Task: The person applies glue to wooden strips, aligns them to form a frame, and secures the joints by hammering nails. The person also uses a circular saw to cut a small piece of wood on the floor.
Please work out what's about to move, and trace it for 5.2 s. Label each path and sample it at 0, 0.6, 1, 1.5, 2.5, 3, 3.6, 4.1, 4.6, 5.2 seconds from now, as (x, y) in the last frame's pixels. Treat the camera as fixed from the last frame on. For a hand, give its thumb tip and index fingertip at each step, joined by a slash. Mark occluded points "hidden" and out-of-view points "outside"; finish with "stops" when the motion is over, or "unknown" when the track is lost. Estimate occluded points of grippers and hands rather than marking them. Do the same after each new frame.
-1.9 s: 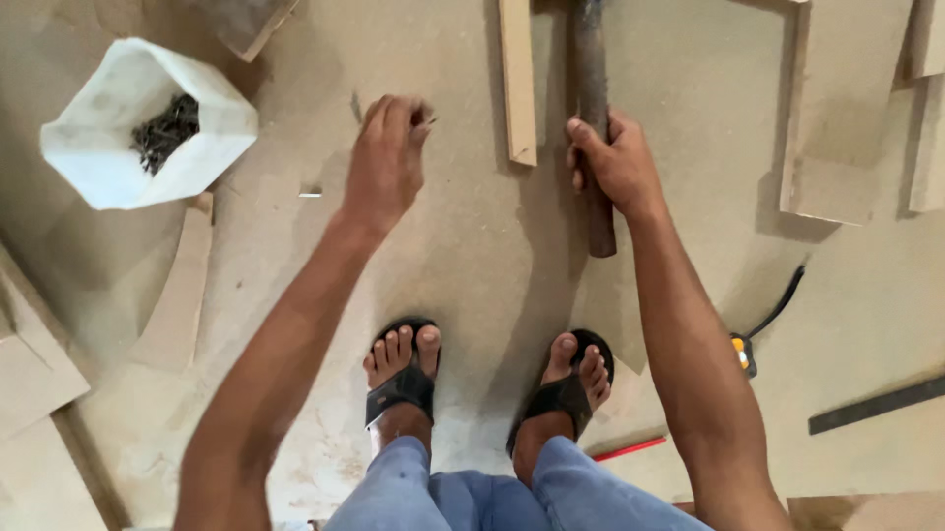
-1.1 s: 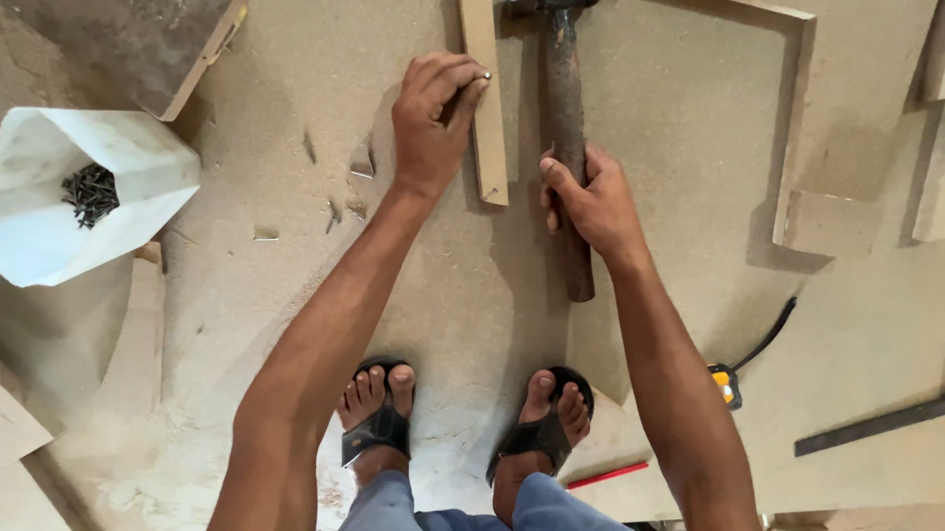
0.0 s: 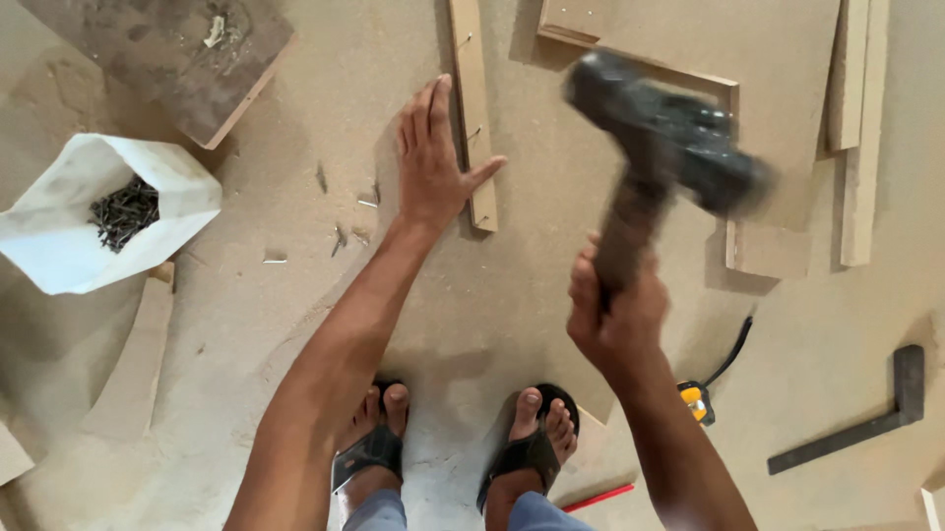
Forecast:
ball-peen hammer with wooden handle: (638, 214) (545, 188) (574, 171) (519, 189) stops
dark brown stained board: (180, 44) (180, 44) (180, 44) (180, 44) (180, 44) (180, 44) (180, 44) (180, 44) (169, 71) outside
small bunch of loose nails: (354, 226) (354, 226) (369, 222) (388, 218) (383, 218) (258, 176) hidden hidden hidden hidden
left hand: (506, 163)/(440, 81) (508, 161)/(440, 80) (394, 221)/(392, 194) (329, 237)/(324, 227) (313, 222)/(298, 199) (108, 247)/(67, 232) (375, 251)/(380, 235) (200, 201)/(181, 198) (319, 206)/(247, 173) (363, 202)/(280, 163)
right hand: (582, 262)/(594, 245) (547, 230)/(567, 224) (587, 185)/(610, 169) (375, 251)/(390, 197) (381, 240)/(380, 221) (192, 208)/(177, 194) (431, 189)/(430, 179) (479, 188)/(477, 181) (224, 144)/(207, 16) outside

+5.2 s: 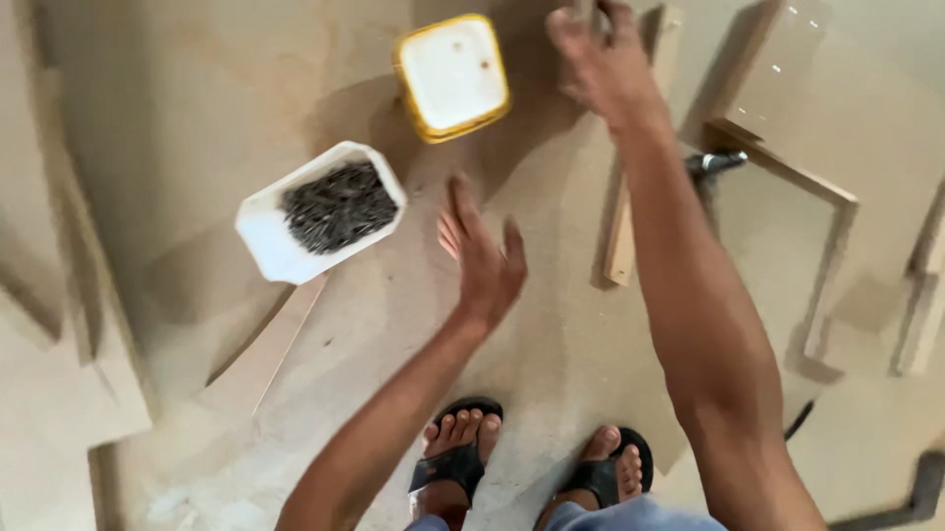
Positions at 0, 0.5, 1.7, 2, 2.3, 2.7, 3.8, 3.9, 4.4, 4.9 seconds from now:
narrow wooden strip with nails: (635, 155) (645, 143) (501, 301) (515, 282) (524, 287) (527, 280) (541, 216) (543, 219) (502, 292) (490, 299)
dark brown stained board: (598, 22) (591, 94) stops
left hand: (511, 223)/(468, 173) (656, 160)/(642, 117) (491, 272)/(502, 237) (498, 251)/(515, 219) (507, 253)/(519, 226) (509, 247)/(526, 219) (518, 189)/(536, 163) (518, 187)/(538, 161) (490, 255)/(512, 232) (475, 271)/(496, 244)
right hand: (558, 30)/outside (741, 72)/(766, 49) (537, 133)/(515, 73) (569, 178)/(542, 132) (565, 188)/(551, 137) (566, 191)/(547, 143) (547, 301)/(554, 234) (549, 313)/(558, 246) (500, 168)/(524, 99) (487, 122)/(511, 71)

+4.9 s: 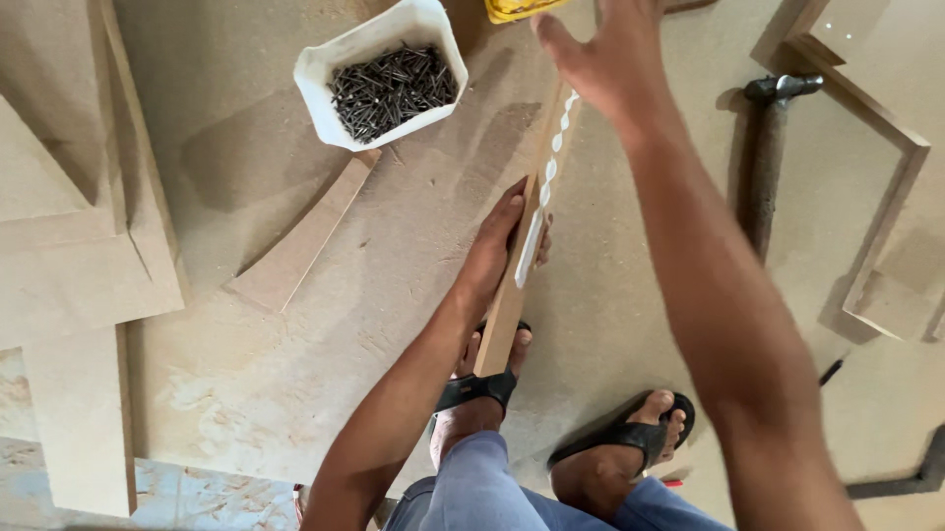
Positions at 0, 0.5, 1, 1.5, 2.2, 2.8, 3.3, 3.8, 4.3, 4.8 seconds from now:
narrow wooden strip with nails: (533, 224) (552, 204) (612, 142) (626, 124) (644, 118) (665, 148) (704, 145) (937, 234) (841, 298) (824, 289)
left hand: (517, 198)/(538, 175) (535, 171)/(557, 146) (595, 118)/(615, 98) (614, 78)/(641, 66) (646, 72)/(660, 52) (672, 100)/(690, 87) (738, 92)/(752, 80) outside (859, 274)/(846, 284) (836, 275)/(826, 280)
right hand: (547, 30)/outside (602, 146)/(591, 74) (618, 244)/(629, 177) (630, 270)/(645, 198) (648, 331)/(681, 255) (638, 315)/(660, 240) (784, 417)/(818, 335) (828, 357)/(899, 344) (852, 326)/(881, 290) (817, 300)/(853, 252)

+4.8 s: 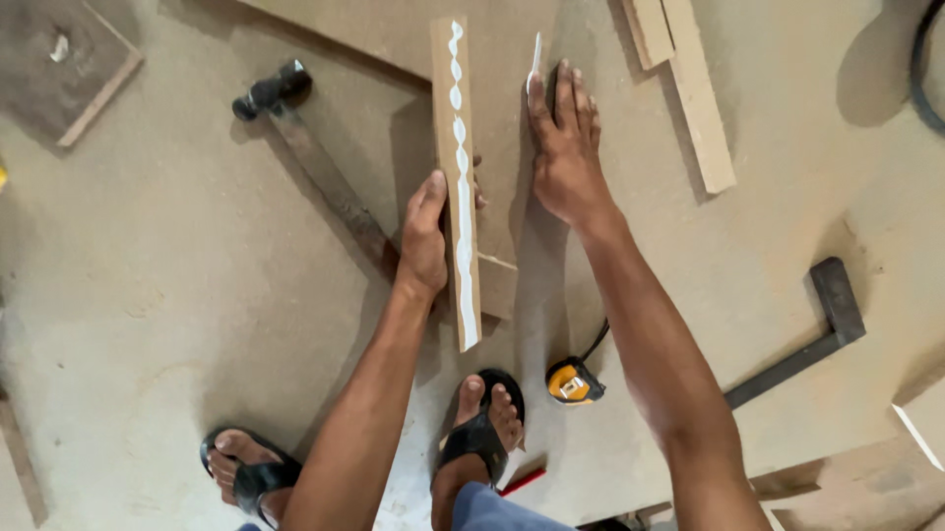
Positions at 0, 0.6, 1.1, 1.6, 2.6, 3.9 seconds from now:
narrow wooden strip with nails: (459, 184) (457, 198) (458, 210) (468, 206) (519, 142) (466, 160)
L-shaped MDF panel: (487, 59) (487, 59) (487, 59) (487, 59) (458, 101) (415, 186)
left hand: (437, 171)/(475, 161) (436, 162)/(473, 151) (441, 160)/(477, 147) (443, 164)/(479, 151) (483, 177)/(448, 154) (462, 154)/(429, 142)
right hand: (557, 151)/(536, 77) (539, 228)/(524, 170) (555, 257)/(519, 213) (565, 270)/(516, 242) (460, 325)/(447, 286) (546, 154)/(578, 128)

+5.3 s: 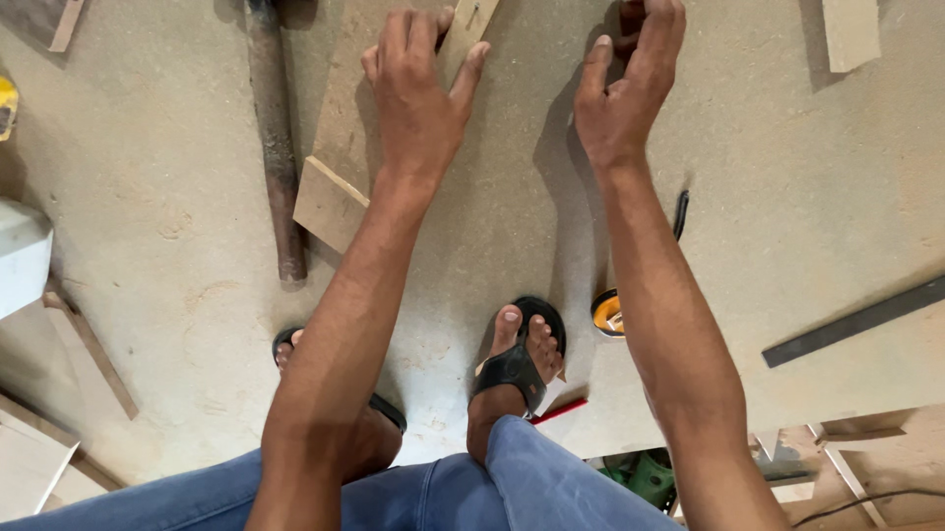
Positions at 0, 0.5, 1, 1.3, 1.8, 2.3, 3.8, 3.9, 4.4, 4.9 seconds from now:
ball-peen hammer with wooden handle: (276, 136) (276, 136) (245, 91) (177, 288) (563, 232) (523, 204) (473, 204) (476, 202) (456, 189) outside
narrow wooden strip with nails: (472, 15) (439, 70) (439, 70) (439, 70) (438, 61) outside outside stops
L-shaped MDF panel: (354, 59) (354, 59) (354, 59) (354, 59) (348, 12) outside (48, 155) stops
small steel nail: (472, 15) (481, 16) (481, 16) (461, 51) (434, 101) (398, 5) outside stops
left hand: (488, 49)/(451, 25) (478, 55)/(424, 16) (289, 86)/(247, 70) (407, 106)/(374, 104) (321, 186)/(283, 163) (254, 64)/(221, 17) (353, 68)/(314, 57) (351, 67)/(316, 60) (341, 71)/(319, 59) (353, 70)/(329, 61)
right hand: (604, 40)/outside (612, 41)/outside (616, 26)/outside (543, 116)/(549, 48) (613, 128)/(648, 91) (588, 121)/(667, 65) (567, 138)/(584, 98) (568, 136)/(586, 98) (555, 161)/(558, 150) outside

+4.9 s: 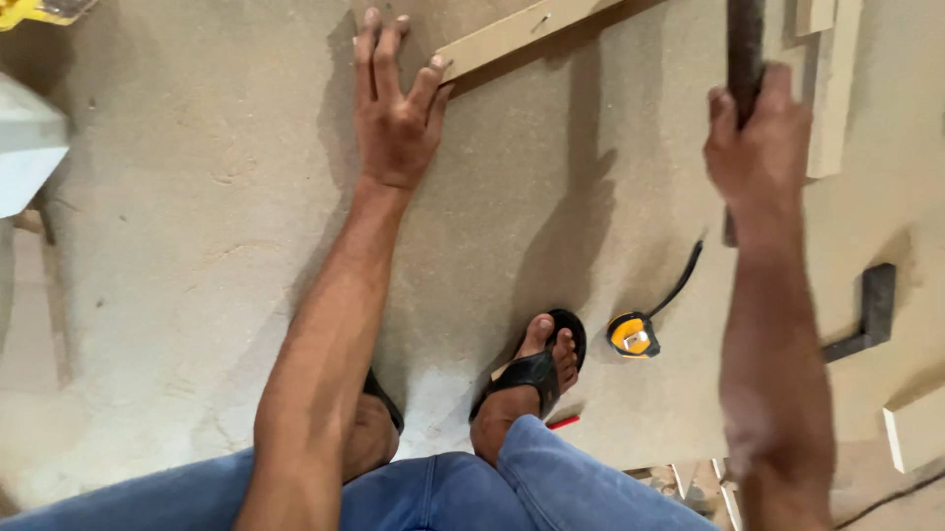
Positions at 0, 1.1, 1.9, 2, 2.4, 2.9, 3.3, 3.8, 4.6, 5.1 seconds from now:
ball-peen hammer with wooden handle: (743, 74) (721, 86) (541, 149) (563, 156) (552, 131) (588, 144) (602, 143) (599, 144) (601, 143) (642, 204)
left hand: (447, 82)/(438, 65) (442, 82)/(435, 60) (437, 73)/(430, 55) (436, 73)/(429, 54) (435, 72)/(430, 54) (435, 73)/(421, 55) (432, 74)/(429, 56) (433, 75)/(428, 55) (438, 73)/(430, 56) (436, 80)/(391, 19)
right hand: (713, 96)/(735, 90) (694, 120)/(719, 111) (539, 198)/(564, 176) (542, 203)/(568, 180) (544, 184)/(569, 174) (602, 174)/(629, 149) (584, 167)/(611, 127) (586, 160)/(609, 121) (592, 167)/(623, 144) (567, 233)/(589, 209)

